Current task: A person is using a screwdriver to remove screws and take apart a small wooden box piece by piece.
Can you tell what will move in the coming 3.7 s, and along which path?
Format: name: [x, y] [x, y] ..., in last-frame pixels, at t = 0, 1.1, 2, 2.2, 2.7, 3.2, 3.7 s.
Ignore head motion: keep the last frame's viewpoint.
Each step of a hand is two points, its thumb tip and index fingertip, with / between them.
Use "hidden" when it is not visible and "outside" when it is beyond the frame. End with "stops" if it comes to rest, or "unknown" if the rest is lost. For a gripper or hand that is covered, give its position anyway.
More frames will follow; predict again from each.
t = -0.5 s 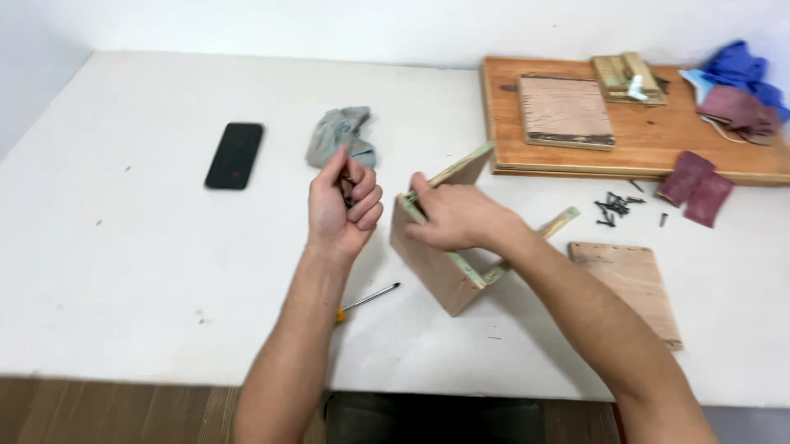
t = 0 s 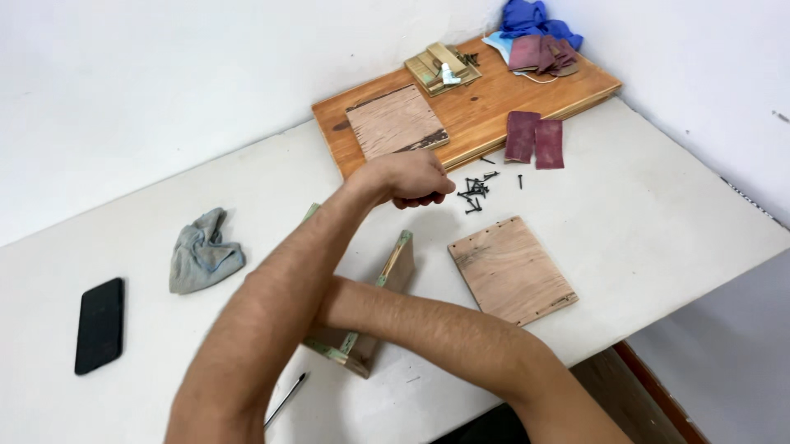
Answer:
plywood side panel with green-marked edge: [333, 349] [333, 349] [318, 328] [310, 335] [230, 356] [232, 340] [63, 210]
left hand: [443, 193]/[437, 201] [228, 292]/[207, 266] [259, 295]/[257, 275] [246, 305]/[239, 290] [135, 343]/[148, 360] [171, 354]/[166, 324] [3, 250]/outside
right hand: [276, 309]/[300, 298] [246, 337]/[259, 291] [224, 291]/[254, 286] [234, 290]/[261, 285] [241, 292]/[261, 287] [248, 288]/[269, 288] [249, 289]/[270, 282]

